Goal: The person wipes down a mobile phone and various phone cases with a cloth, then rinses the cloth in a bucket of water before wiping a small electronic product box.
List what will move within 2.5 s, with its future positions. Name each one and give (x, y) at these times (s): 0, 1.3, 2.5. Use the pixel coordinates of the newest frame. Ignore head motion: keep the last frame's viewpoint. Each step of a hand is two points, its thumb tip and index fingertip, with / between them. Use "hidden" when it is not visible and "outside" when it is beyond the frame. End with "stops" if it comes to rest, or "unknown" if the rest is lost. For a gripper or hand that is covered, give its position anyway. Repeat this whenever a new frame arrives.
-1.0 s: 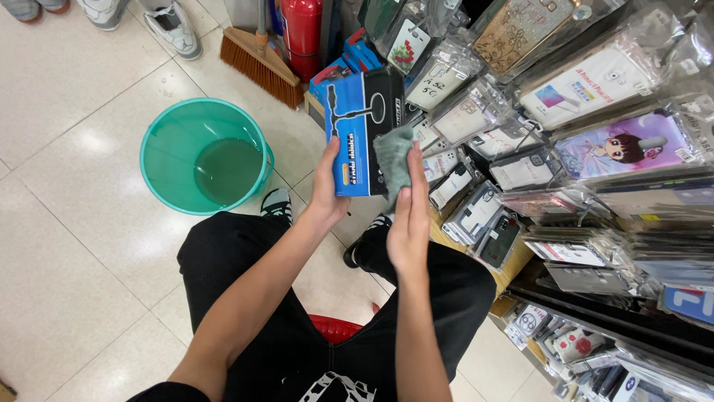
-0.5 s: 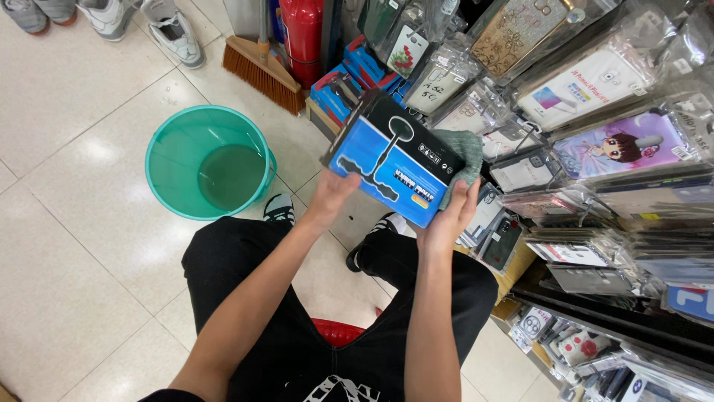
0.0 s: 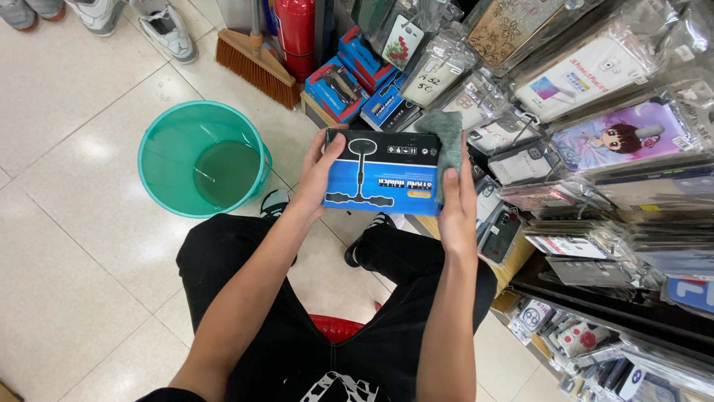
blue and black product box: (382, 172) (372, 150) (395, 133)
gray-green cloth: (446, 140) (442, 161) (352, 156)
left hand: (343, 134)/(346, 127) (326, 132)/(333, 135) (346, 148)/(359, 160)
right hand: (445, 172)/(453, 134) (438, 190)/(449, 160) (356, 197)/(349, 164)

